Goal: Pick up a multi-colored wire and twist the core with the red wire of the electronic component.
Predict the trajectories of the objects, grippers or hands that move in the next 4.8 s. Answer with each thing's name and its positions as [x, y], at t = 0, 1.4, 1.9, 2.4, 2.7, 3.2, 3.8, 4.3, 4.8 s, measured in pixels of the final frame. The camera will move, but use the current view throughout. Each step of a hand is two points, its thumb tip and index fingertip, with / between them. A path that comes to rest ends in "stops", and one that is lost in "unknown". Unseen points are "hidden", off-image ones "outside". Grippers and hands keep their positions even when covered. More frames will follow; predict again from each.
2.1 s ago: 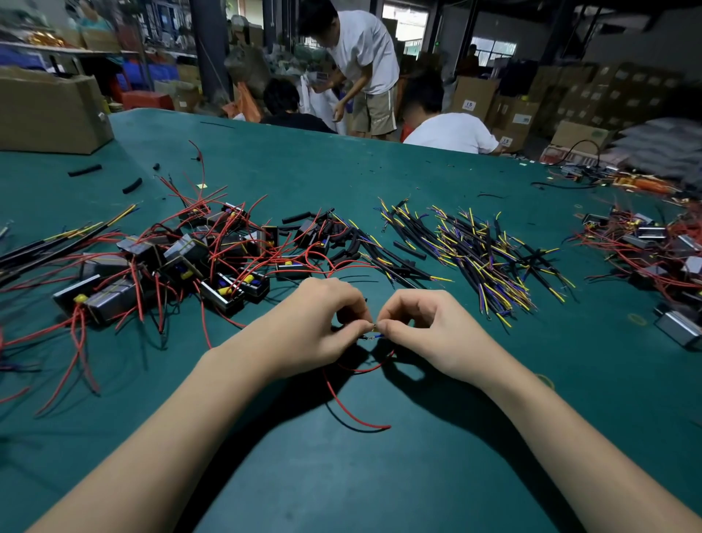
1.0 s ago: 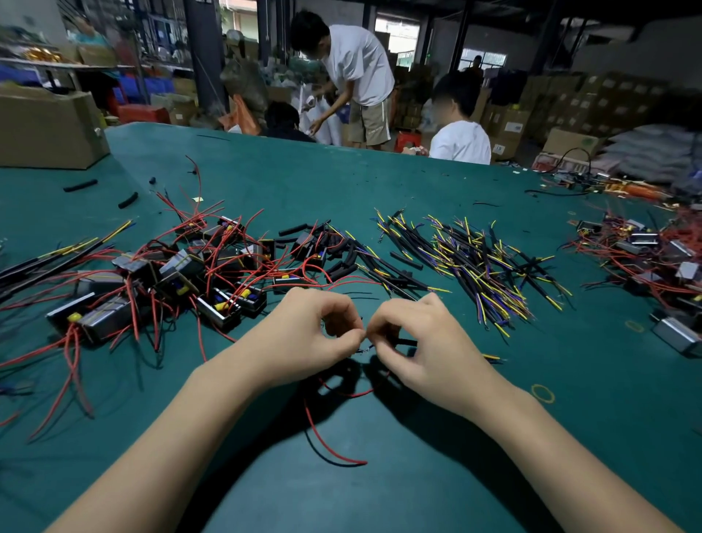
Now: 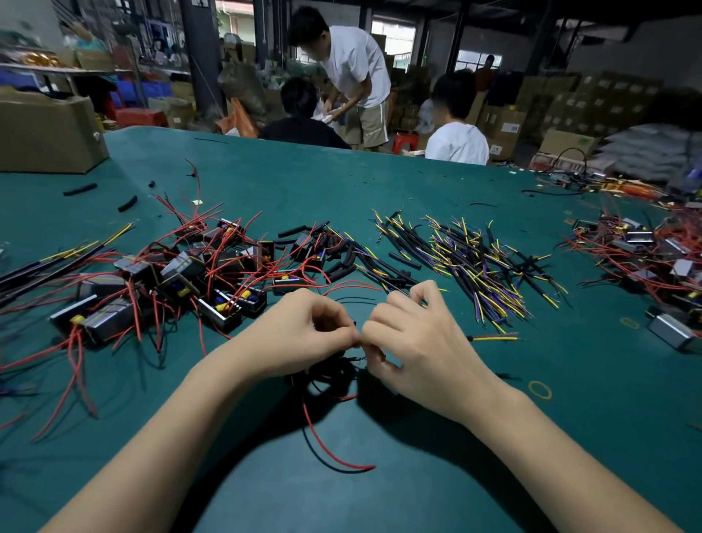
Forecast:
black-sleeved yellow and purple wire: [469, 339] [407, 330] [418, 325] [418, 318] [419, 317] [417, 321] [417, 317] [414, 319] [393, 310]
boxy electronic component with red wires: [327, 374] [323, 355] [331, 363] [327, 361] [338, 339] [339, 330] [355, 325] hidden hidden
left hand: [363, 332]/[356, 346] [354, 324]/[363, 323] [375, 326]/[387, 319] [357, 339]/[347, 336] [352, 324]/[362, 319] [365, 323]/[361, 321] [371, 310]/[365, 309] [373, 304]/[366, 303] [380, 315]/[370, 314]
right hand: [371, 331]/[374, 339] [378, 335]/[379, 321] [384, 326]/[382, 334] [388, 317]/[395, 321] [388, 316]/[397, 321] [385, 314]/[395, 319] [395, 311]/[406, 314] [386, 314]/[398, 318] [386, 309]/[396, 308]

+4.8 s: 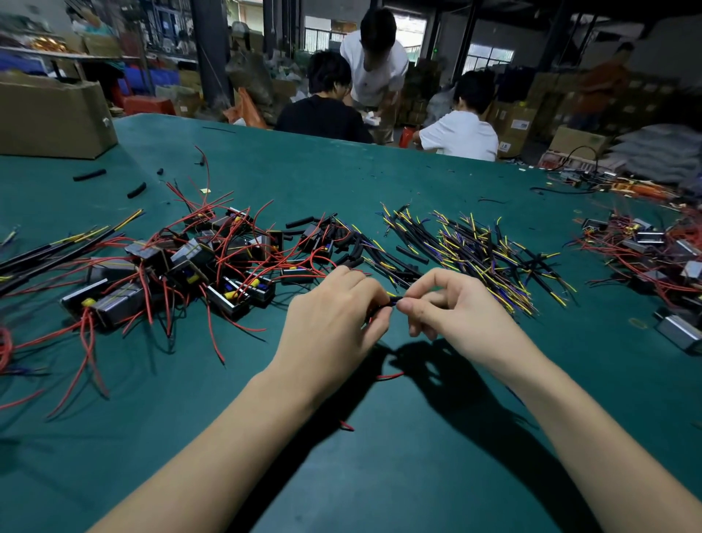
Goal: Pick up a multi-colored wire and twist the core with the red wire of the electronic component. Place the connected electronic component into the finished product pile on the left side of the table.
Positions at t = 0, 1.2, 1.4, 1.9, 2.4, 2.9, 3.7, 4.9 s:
black-sleeved yellow and purple wire: [404, 302] [417, 308] [418, 309] [419, 313] [419, 298] [466, 238] [429, 104] [41, 265]
boxy electronic component with red wires: hidden [347, 315] [350, 317] [345, 318] [347, 319] [364, 300] [359, 283] outside
left hand: [391, 307]/[380, 306] [385, 313]/[372, 306] [386, 313]/[376, 311] [377, 329]/[370, 286] [384, 323]/[378, 286] [317, 253]/[337, 253] [336, 292]/[338, 275] unknown
right hand: [396, 302]/[406, 301] [403, 310]/[400, 310] [404, 310]/[402, 313] [396, 312]/[386, 310] [396, 300]/[392, 299] [440, 234]/[428, 223] [419, 77]/[404, 58] [28, 282]/[17, 271]

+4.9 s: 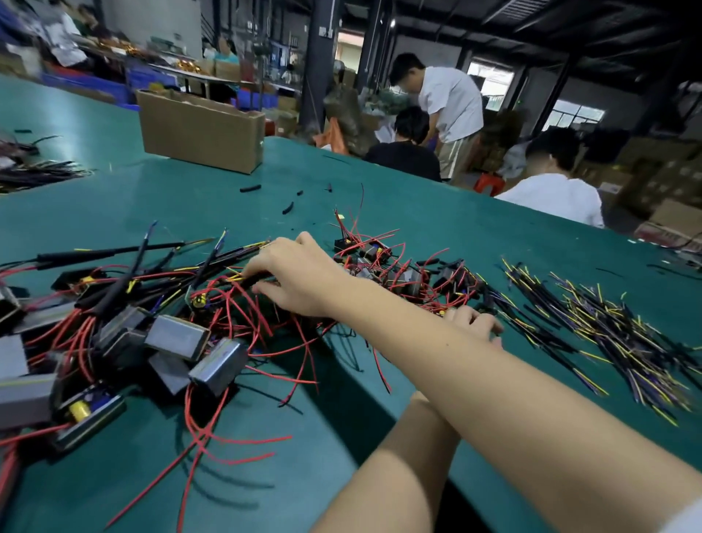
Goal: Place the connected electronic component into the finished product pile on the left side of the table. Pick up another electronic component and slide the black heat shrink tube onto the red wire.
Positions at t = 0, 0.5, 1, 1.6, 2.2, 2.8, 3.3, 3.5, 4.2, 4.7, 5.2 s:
black-sleeved yellow and purple wire: [239, 262] [265, 261] stops
boxy electronic component with red wires: hidden [361, 276] [426, 207] [516, 292] [587, 404] [538, 364] [479, 350] [494, 374] [491, 389] [505, 387] [494, 382]
small black and gray box casing: [512, 397] [512, 397] [512, 397] [512, 397] [512, 397] [512, 397] [517, 377] [491, 340] hidden hidden hidden
right hand: [251, 278]/[239, 266] [382, 260]/[344, 238] [454, 174]/[453, 182] [571, 298]/[570, 281] [569, 324]/[580, 339] [563, 334]/[563, 331] [514, 369]/[505, 367] [487, 346]/[487, 348] [475, 332]/[468, 323] [520, 312]/[511, 311] [476, 296]/[471, 297]

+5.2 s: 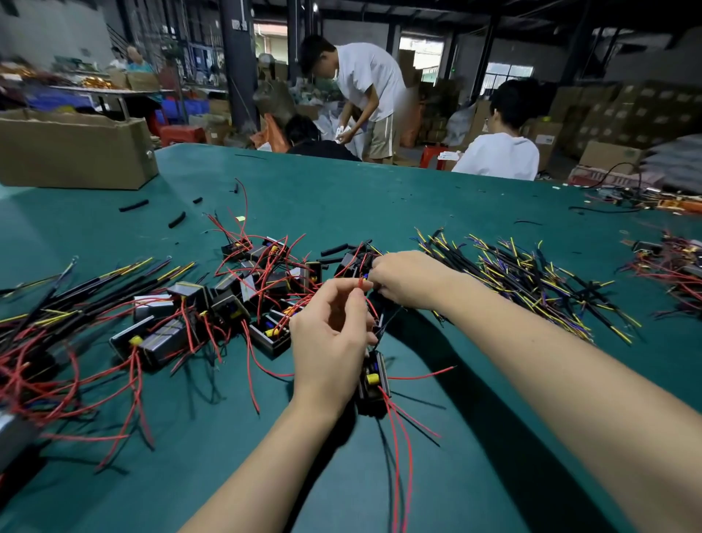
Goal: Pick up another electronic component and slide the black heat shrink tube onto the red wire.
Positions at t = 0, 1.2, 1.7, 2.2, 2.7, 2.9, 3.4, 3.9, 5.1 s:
boxy electronic component with red wires: [373, 379] [386, 381] [391, 384] [391, 383] [384, 367] [384, 370] [385, 373] [383, 372] [393, 384]
left hand: [357, 287]/[370, 288] [403, 303]/[405, 302] [411, 313]/[396, 287] [398, 306]/[403, 310] [362, 285]/[371, 296] [373, 293]/[374, 306] [387, 310]/[385, 296] [383, 309]/[383, 297] [404, 313]/[411, 309]
right hand: [379, 279]/[378, 281] [424, 276]/[432, 277] [401, 301]/[413, 307] [399, 330]/[407, 330] [391, 284]/[384, 283] [382, 290]/[371, 292] [454, 287]/[454, 289] [414, 276]/[407, 279] [444, 281]/[452, 292]

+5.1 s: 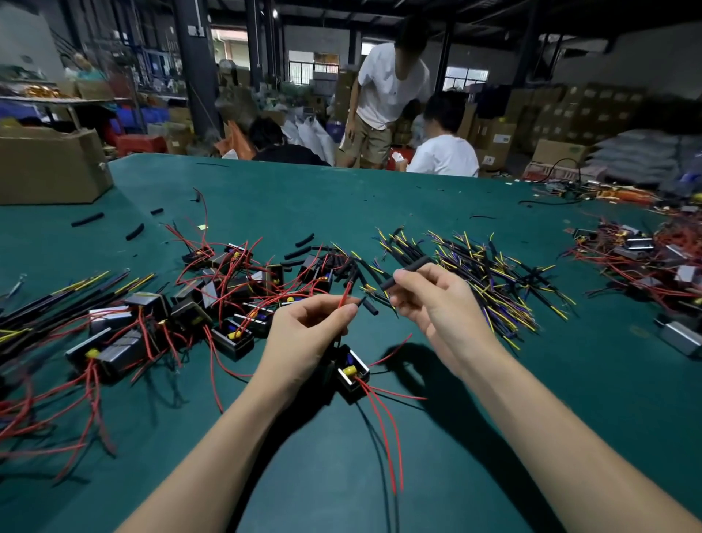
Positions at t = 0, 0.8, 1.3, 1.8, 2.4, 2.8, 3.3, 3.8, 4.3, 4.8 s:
black heat shrink tube: [406, 273] [394, 286] [392, 282] [395, 276] [394, 274] [394, 275] [398, 275] [401, 274] [406, 272] [396, 276]
right hand: [392, 274]/[399, 283] [381, 283]/[381, 287] [380, 282]/[385, 283] [382, 279]/[387, 282] [383, 277]/[388, 280] [381, 283]/[387, 284] [387, 281]/[391, 281] [390, 280]/[395, 278] [396, 277]/[396, 277] [386, 283]/[384, 282]

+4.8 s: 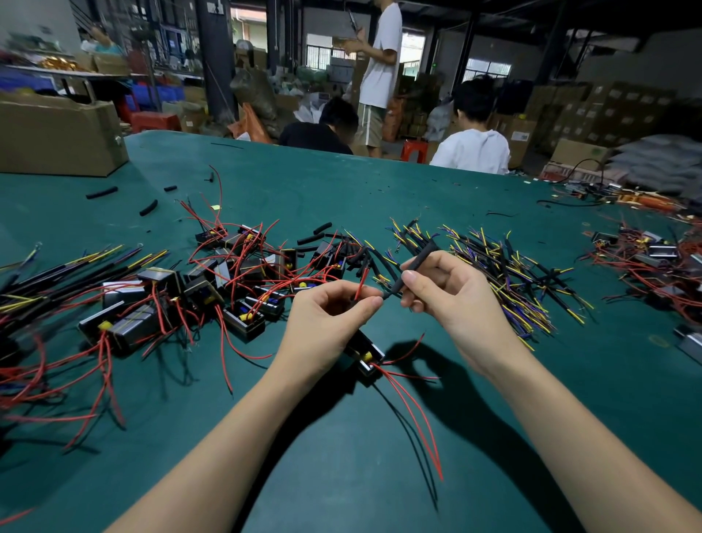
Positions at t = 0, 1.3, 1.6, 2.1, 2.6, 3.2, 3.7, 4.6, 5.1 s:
boxy electronic component with red wires: [366, 357] [360, 338] [372, 346] [369, 335] [374, 345] [367, 346] [356, 362] [350, 357] [349, 362]
black heat shrink tube: [414, 267] [390, 288] [399, 292] [379, 308] [389, 300] hidden hidden hidden hidden
black-sleeved yellow and purple wire: hidden hidden hidden hidden hidden hidden hidden [427, 293] [460, 267]
left hand: [379, 301]/[382, 297] [362, 273]/[374, 263] [364, 279]/[378, 274] [354, 283]/[363, 296] [384, 301]/[391, 290] [375, 294]/[383, 290] [379, 304]/[384, 301] [368, 297]/[370, 310] [369, 297]/[370, 308]
right hand: [403, 274]/[401, 272] [365, 299]/[366, 297] [383, 299]/[387, 302] [368, 320]/[367, 321] [370, 318]/[363, 322] [383, 293]/[384, 296] [380, 302]/[381, 306] [447, 294]/[439, 290] [452, 271]/[450, 272]

